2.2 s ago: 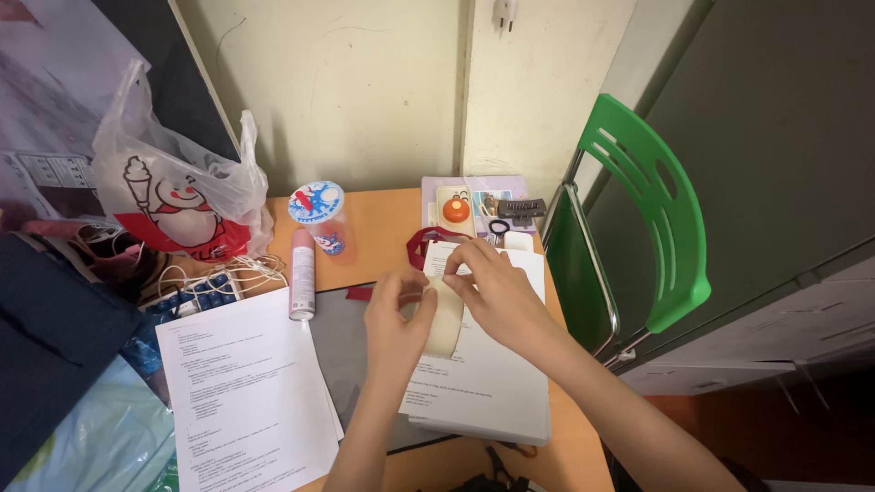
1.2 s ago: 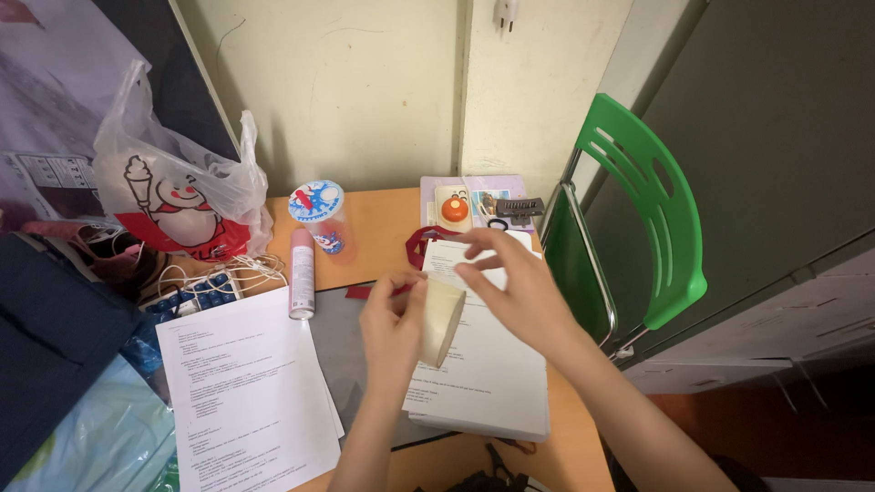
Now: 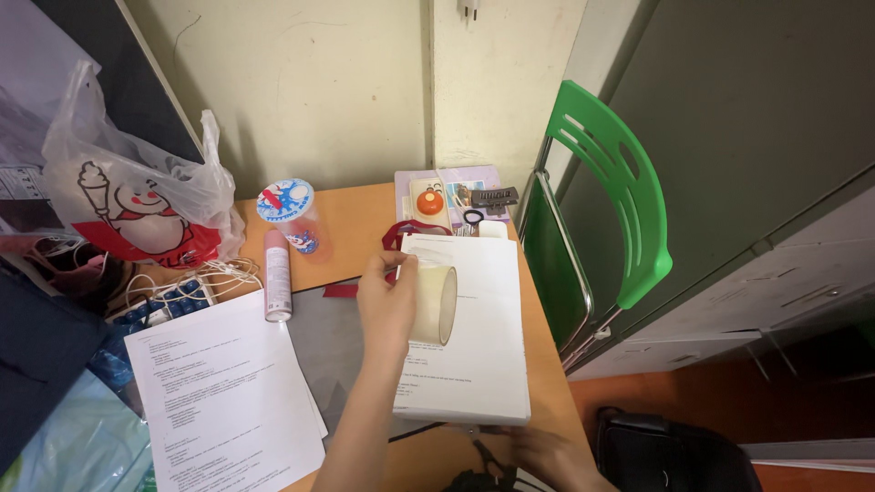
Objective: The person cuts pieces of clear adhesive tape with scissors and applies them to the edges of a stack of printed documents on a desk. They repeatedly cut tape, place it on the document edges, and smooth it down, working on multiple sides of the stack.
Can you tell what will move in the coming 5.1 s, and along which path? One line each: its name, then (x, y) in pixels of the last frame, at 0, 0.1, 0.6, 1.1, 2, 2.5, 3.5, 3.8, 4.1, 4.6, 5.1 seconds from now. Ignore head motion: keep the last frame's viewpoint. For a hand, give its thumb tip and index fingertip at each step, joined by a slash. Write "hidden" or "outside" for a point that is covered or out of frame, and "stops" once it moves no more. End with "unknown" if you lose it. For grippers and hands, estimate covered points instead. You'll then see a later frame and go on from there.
roll of clear tape: (433, 303) (437, 304) (473, 313) (512, 331) (526, 352) (514, 348) (433, 348) (436, 341) (441, 348) (442, 348) (436, 329)
scissors with black and orange handles: (481, 430) (493, 434) (541, 444) (561, 445) (582, 438) (662, 365) (494, 337) (515, 284) (476, 261) (435, 286) (426, 272)
left hand: (410, 257)/(405, 258) (414, 259)/(408, 260) (458, 266)/(454, 267) (504, 286)/(498, 288) (518, 304)/(512, 305) (501, 301)/(497, 300) (420, 301)/(419, 303) (421, 301)/(422, 302) (431, 304)/(430, 305) (433, 307)/(433, 308) (440, 321)/(428, 291)
right hand: (525, 455)/(514, 444) (532, 460)/(523, 442) (566, 466)/(561, 429) (577, 467)/(582, 424) (602, 454)/(598, 434) (674, 395)/(669, 378) (508, 372)/(511, 343) (521, 307)/(511, 295) (470, 294)/(473, 286) (458, 309)/(458, 298) (455, 292)/(456, 279)

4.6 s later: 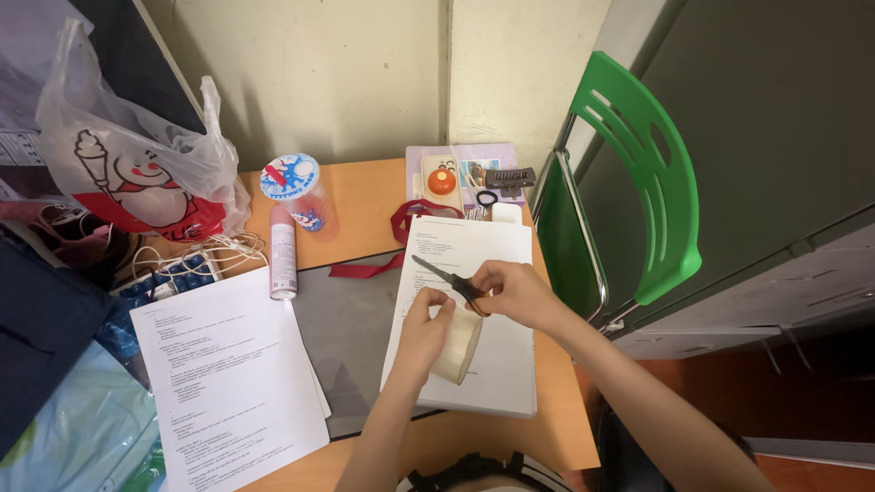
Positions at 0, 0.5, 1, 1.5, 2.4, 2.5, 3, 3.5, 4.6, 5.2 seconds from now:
roll of clear tape: (458, 346) (455, 327) (448, 310) (440, 312) (427, 332) (422, 339) (404, 332) stops
scissors with black and orange handles: (457, 283) (450, 269) (441, 255) (449, 242) (496, 233) (510, 231) (475, 336) (463, 326) stops
left hand: (449, 302)/(449, 302) (458, 319)/(447, 286) (453, 298)/(438, 270) (450, 299)/(443, 270) (424, 290)/(421, 289) (423, 291)/(419, 288) (426, 287)/(395, 293) (433, 294)/(402, 296) stops
right hand: (477, 307)/(478, 295) (476, 290)/(478, 276) (467, 280)/(468, 265) (465, 271)/(468, 256) (497, 254)/(490, 259) (514, 248)/(503, 266) (476, 365)/(475, 353) (480, 351)/(468, 347) (473, 352)/(483, 357) (474, 358)/(487, 360)

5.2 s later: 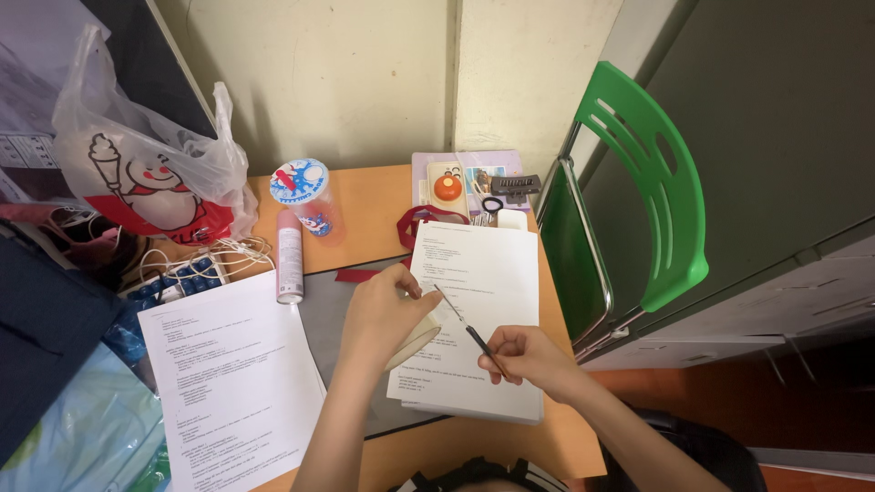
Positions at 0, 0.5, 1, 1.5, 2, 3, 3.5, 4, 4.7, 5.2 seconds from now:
roll of clear tape: (416, 340) (414, 343) (402, 353) (402, 356) (382, 355) (323, 357) (318, 345) (318, 345) (317, 345) (327, 355)
scissors with black and orange handles: (472, 331) (481, 324) (497, 306) (507, 310) (500, 325) (475, 330) (480, 325) (481, 326) (466, 322) (487, 321)
strip of clear tape: hidden hidden (459, 297) (473, 286) (465, 303) (441, 313) (447, 307) (447, 308) (433, 304) (449, 297)
left hand: (438, 298)/(411, 300) (441, 301)/(414, 302) (443, 318)/(418, 314) (444, 317)/(415, 315) (411, 300)/(389, 303) (319, 343)/(310, 328) (345, 355)/(350, 326) (350, 347)/(348, 320) (346, 348)/(341, 304) (438, 288)/(431, 266)
right hand: (481, 362)/(493, 363) (486, 356)/(499, 350) (502, 338)/(515, 327) (517, 335)/(529, 323) (513, 348)/(520, 332) (490, 353)/(496, 337) (497, 351)/(502, 332) (496, 351)/(501, 333) (484, 347)/(488, 330) (502, 346)/(506, 328)

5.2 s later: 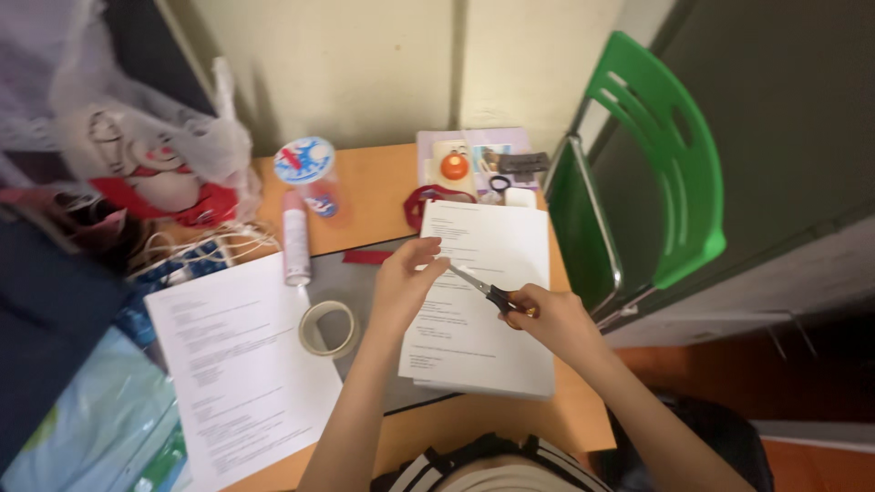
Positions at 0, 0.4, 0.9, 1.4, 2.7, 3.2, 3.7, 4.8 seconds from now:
scissors with black and orange handles: (494, 294) (524, 301) (523, 310) (540, 320) (565, 364) (558, 373) (557, 371) (565, 355)
strip of clear tape: (455, 271) (487, 274) (482, 279) (484, 268) (513, 294) (521, 297) (530, 302) (529, 302)
left hand: (446, 261)/(438, 239) (478, 269)/(475, 239) (480, 270)/(485, 247) (481, 251)/(477, 226) (491, 316)/(490, 283) (493, 315)/(495, 286) (503, 318)/(507, 289) (503, 312)/(508, 289)
right hand: (509, 318)/(513, 301) (534, 327)/(539, 310) (531, 341)/(543, 329) (546, 349)/(555, 324) (569, 387)/(584, 385) (565, 380)/(576, 384) (561, 389)/(571, 392) (564, 363)/(578, 373)

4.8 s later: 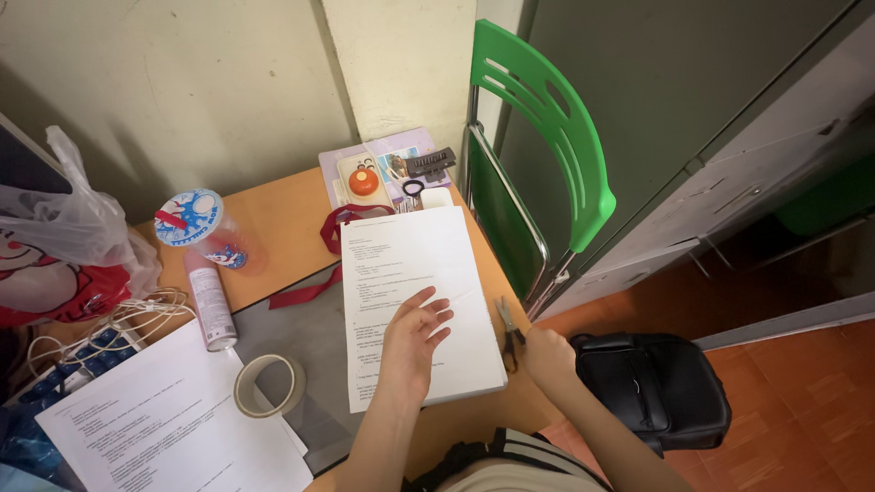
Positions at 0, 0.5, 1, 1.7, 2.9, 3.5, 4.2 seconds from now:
scissors with black and orange handles: (511, 335) (505, 344) (507, 338) (506, 352) stops
strip of clear tape: (455, 299) (452, 299) (451, 294) (471, 304) (513, 294) (505, 304) (504, 304)
left hand: (431, 318)/(434, 292) (428, 315)/(432, 291) (424, 312)/(429, 288) (435, 315)/(443, 292) (490, 393)/(479, 323) (489, 393)/(481, 339) (493, 391)/(473, 340)
right hand: (514, 342)/(529, 348) (509, 347)/(512, 358) (514, 353)/(513, 354) (499, 312)/(491, 297) (513, 300)/(527, 290) (495, 319)/(518, 303) (490, 321)/(515, 302)

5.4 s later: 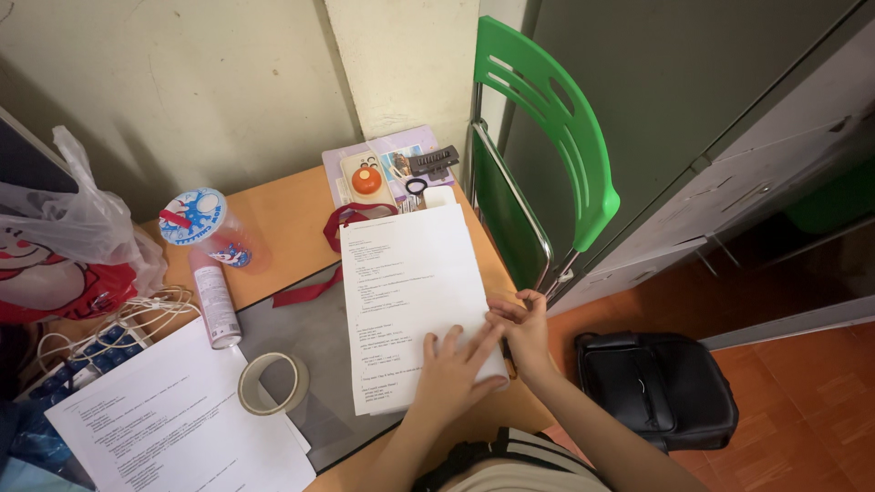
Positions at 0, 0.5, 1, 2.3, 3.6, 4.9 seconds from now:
strip of clear tape: (503, 299) (504, 297) (502, 295) (502, 293) (496, 308) (498, 323)
right hand: (493, 315)/(517, 295) (493, 312)/(518, 293) (494, 311)/(520, 293) (499, 305)/(522, 289) (504, 301)/(511, 304) (519, 340)/(520, 337)

